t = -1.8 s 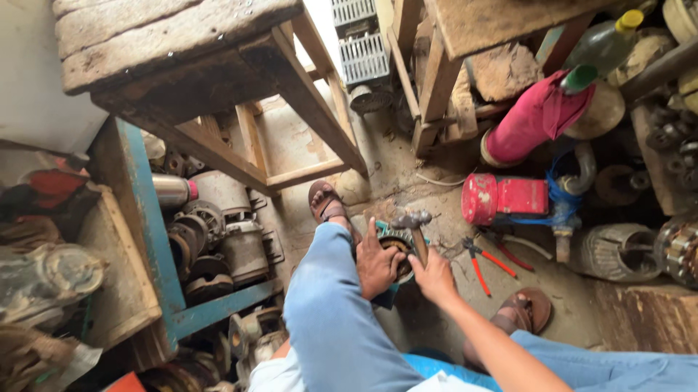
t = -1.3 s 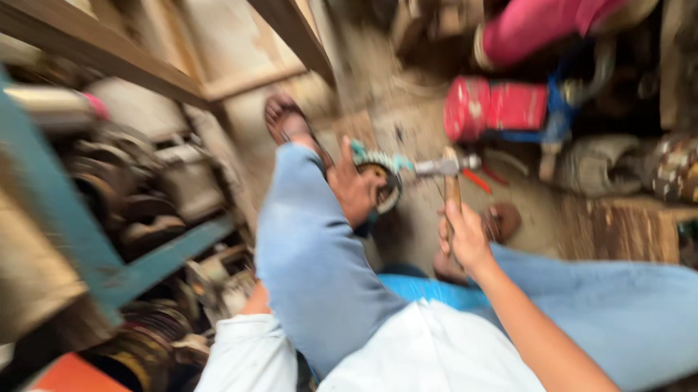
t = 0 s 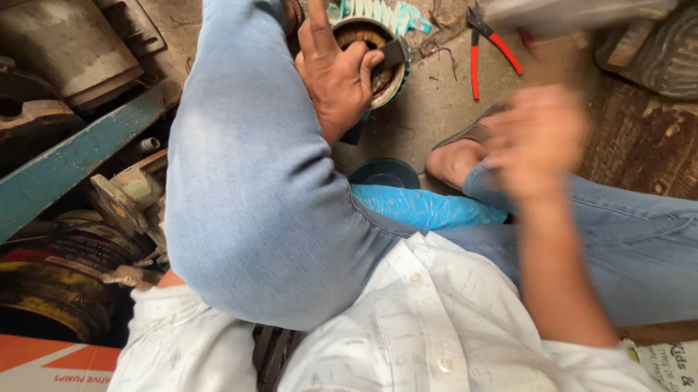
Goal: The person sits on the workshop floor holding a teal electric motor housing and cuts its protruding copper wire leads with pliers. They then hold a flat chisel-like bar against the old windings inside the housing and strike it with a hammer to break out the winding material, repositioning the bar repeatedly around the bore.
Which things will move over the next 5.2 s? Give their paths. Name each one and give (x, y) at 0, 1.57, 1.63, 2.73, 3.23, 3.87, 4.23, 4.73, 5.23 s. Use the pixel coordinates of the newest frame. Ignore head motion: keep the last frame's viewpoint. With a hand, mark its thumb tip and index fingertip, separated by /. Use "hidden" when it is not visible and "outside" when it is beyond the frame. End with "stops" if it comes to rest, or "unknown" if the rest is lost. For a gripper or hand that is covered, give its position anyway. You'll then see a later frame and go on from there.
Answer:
teal electric motor housing: (369, 54) hidden hidden (382, 64) (381, 58) stops
ball-peen hammer with wooden handle: (551, 54) (465, 92) (469, 84) (621, 153) (626, 134) (604, 64) (546, 73) (617, 145) (613, 110)
flat dark steel chisel bar: (388, 56) hidden hidden (397, 59) (397, 62) (389, 68) (381, 71) (388, 66) (383, 61)
right hand: (533, 92)/(521, 107) (467, 119)/(464, 131) (479, 117)/(476, 128) (621, 99)/(594, 116) (544, 112)/(532, 133) (556, 112)/(543, 136) (509, 111)/(506, 139) (572, 111)/(541, 137) (598, 130)/(557, 133)

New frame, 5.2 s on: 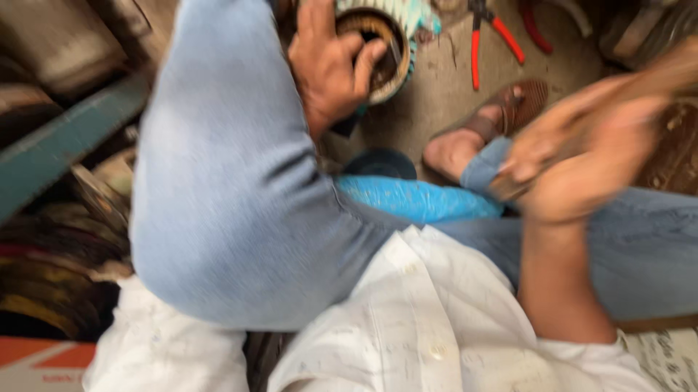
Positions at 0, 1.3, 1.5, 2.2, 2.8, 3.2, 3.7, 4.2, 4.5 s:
teal electric motor housing: (376, 46) (390, 32) (385, 30) (372, 55) (350, 61) (349, 67) (358, 53) (366, 62) (364, 65)
ball-peen hammer with wooden handle: (622, 103) hidden hidden hidden (448, 40) stops
flat dark steel chisel bar: (384, 48) (398, 50) (396, 51) (387, 44) outside (353, 26) outside outside (407, 19)
left hand: (382, 46)/(358, 54) (347, 30)/(353, 1) (371, 34)/outside (336, 59)/(323, 25) (294, 91)/(283, 65) (294, 132)/(280, 99) (339, 109)/(307, 81) (348, 105)/(316, 74) (349, 105)/(320, 72)
right hand: (604, 124)/(562, 127) (472, 54)/(476, 32) (440, 60)/(422, 37) (446, 46)/(444, 25) (433, 11)/outside (407, 39)/(423, 26) outside outside (428, 44)/(429, 15)

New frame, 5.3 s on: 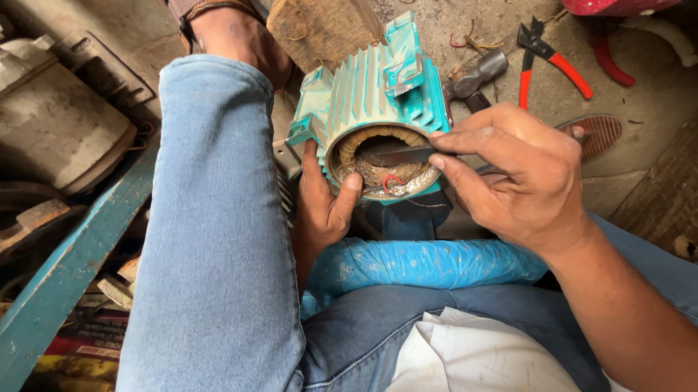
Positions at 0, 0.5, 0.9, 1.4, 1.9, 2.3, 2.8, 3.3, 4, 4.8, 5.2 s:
teal electric motor housing: (376, 125) (375, 122) (383, 123) (377, 133) (376, 161) (374, 131) (385, 117) (378, 118) (383, 117) (384, 126) (383, 132)
ball-peen hammer with wooden handle: (478, 98) (478, 98) (478, 98) (478, 98) (478, 98) (478, 98) (485, 117) (495, 95) (516, 130) (603, 160) (496, 158)
flat dark steel chisel bar: (404, 157) (407, 153) (407, 145) (423, 117) (414, 130) (417, 126) (420, 122) (407, 123) (410, 132) (410, 131) (406, 141)
left hand: (353, 177)/(318, 130) (403, 188)/(378, 167) (414, 148)/(386, 128) (405, 137)/(385, 113) (413, 142)/(378, 124) (399, 130)/(381, 115) (387, 118)/(366, 105) (399, 115)/(377, 109) (398, 126)/(371, 121) (394, 126)/(369, 117) (400, 137)/(373, 121)
right hand: (434, 153)/(440, 133) (447, 153)/(449, 136) (437, 148)/(438, 130) (404, 113)/(408, 82) (405, 99)/(409, 67) (492, 35)/(507, 8) (495, 80)/(542, 64) (484, 102)/(503, 80) (534, 161)/(523, 176) (612, 191)/(563, 191) (510, 186)/(488, 193)

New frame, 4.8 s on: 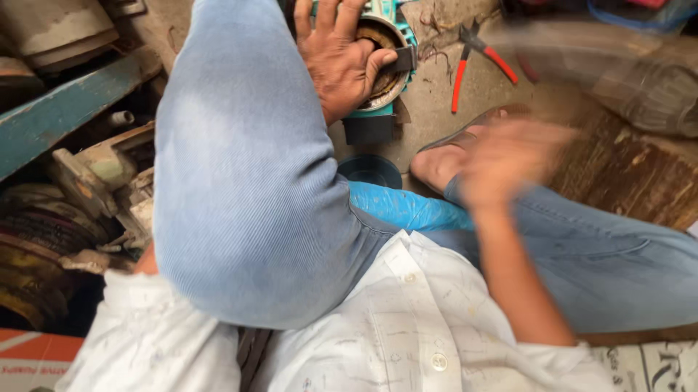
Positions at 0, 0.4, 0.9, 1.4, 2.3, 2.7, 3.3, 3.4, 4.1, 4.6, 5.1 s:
teal electric motor housing: (376, 60) (377, 61) (378, 70) (387, 64) (380, 62) (382, 68) (378, 67) (377, 68) (379, 71) (385, 80) (371, 74)
ball-peen hammer with wooden handle: (534, 87) (460, 97) (571, 81) (599, 162) (582, 72) (545, 79) (614, 173) (505, 87) (458, 100) (580, 168) (447, 115)
flat dark steel chisel bar: (399, 60) (398, 62) (400, 58) (404, 45) (399, 63) (400, 65) (394, 64) (394, 65) (392, 72) (399, 72) (389, 79)
left hand: (387, 55)/(363, 54) (392, 61)/(369, 53) (396, 58)/(368, 58) (398, 44)/(369, 52) (397, 63)/(370, 61) (391, 65)/(365, 64) (389, 65)/(370, 61) (382, 70)/(364, 69) (386, 72)/(368, 69) (390, 77)/(367, 78) (374, 81)/(362, 75)
right hand: (540, 114)/(506, 127) (469, 120)/(449, 139) (572, 96)/(531, 113) (642, 109)/(593, 125) (572, 92)/(537, 119) (543, 109)/(513, 132) (685, 113)/(609, 127) (495, 122)/(469, 143) (470, 136)/(452, 154) (591, 129)/(545, 140) (452, 133)/(445, 150)

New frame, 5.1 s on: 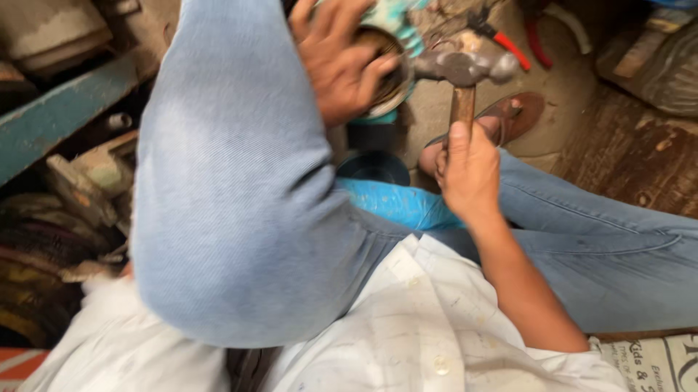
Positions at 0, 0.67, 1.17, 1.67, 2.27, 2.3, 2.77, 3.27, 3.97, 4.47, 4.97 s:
teal electric motor housing: (380, 63) (398, 68) (398, 76) (402, 80) (394, 65) (395, 61) (400, 74) (396, 76) (390, 50) (385, 40) (382, 50)
ball-peen hammer with wooden handle: (462, 103) (489, 95) (498, 106) (593, 157) (539, 93) (577, 94) (621, 176) (602, 164) (508, 44) (476, 3) (476, 3)
flat dark steel chisel bar: (399, 68) (411, 57) (410, 62) (413, 62) (406, 65) (409, 61) (410, 62) (405, 60) (394, 68) (394, 68) (391, 79)
left hand: (383, 70)/(370, 64) (412, 57)/(385, 52) (404, 63)/(390, 59) (411, 63)/(388, 66) (398, 68)/(380, 60) (400, 65)/(379, 59) (402, 68)/(380, 70) (407, 60)/(383, 58) (380, 68)/(373, 46) (350, 24)/outside (335, 21)/(334, 13)
right hand: (469, 123)/(460, 142) (492, 128)/(472, 149) (489, 140)/(473, 156) (568, 109)/(533, 130) (540, 137)/(513, 147) (569, 141)/(529, 147) (630, 121)/(592, 135) (578, 131)/(534, 144) (494, 71)/(515, 61) (434, 95)/(446, 56) (413, 96)/(424, 70)

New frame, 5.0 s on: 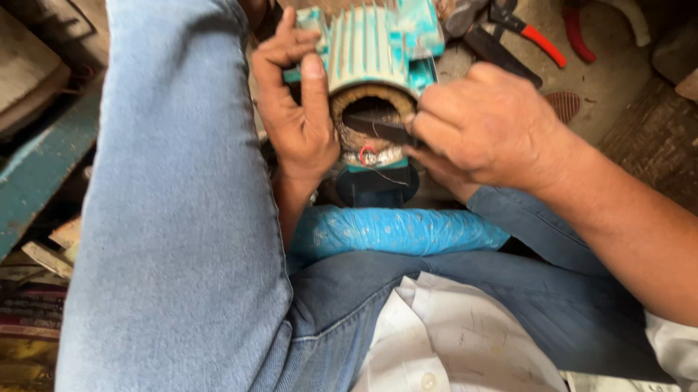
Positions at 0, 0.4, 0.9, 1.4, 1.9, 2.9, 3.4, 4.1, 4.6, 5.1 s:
teal electric motor housing: (371, 89) (371, 87) (364, 92) (351, 101) (365, 82) (364, 73) (359, 76) (358, 87) (377, 70) (381, 84)
flat dark steel chisel bar: (382, 130) (387, 132) outside (362, 84) outside (378, 108) (376, 101) (380, 99) (393, 37) (386, 69)
left hand: (312, 61)/(310, 49) (314, 62)/(311, 51) (299, 79)/(292, 71) (280, 129)/(277, 106) (287, 78)/(288, 63) (298, 72)/(297, 60) (328, 99)/(317, 89) (367, 115)/(355, 95) (394, 67)/(381, 49) (409, 71)/(390, 55)
right hand: (409, 145)/(420, 122) (429, 151)/(454, 135) (471, 4)/outside (405, 100)/(419, 84) (496, 9)/outside (390, 115)/(414, 106) (408, 98)/(421, 91) (403, 106)/(414, 102) (405, 46)/(420, 30) outside

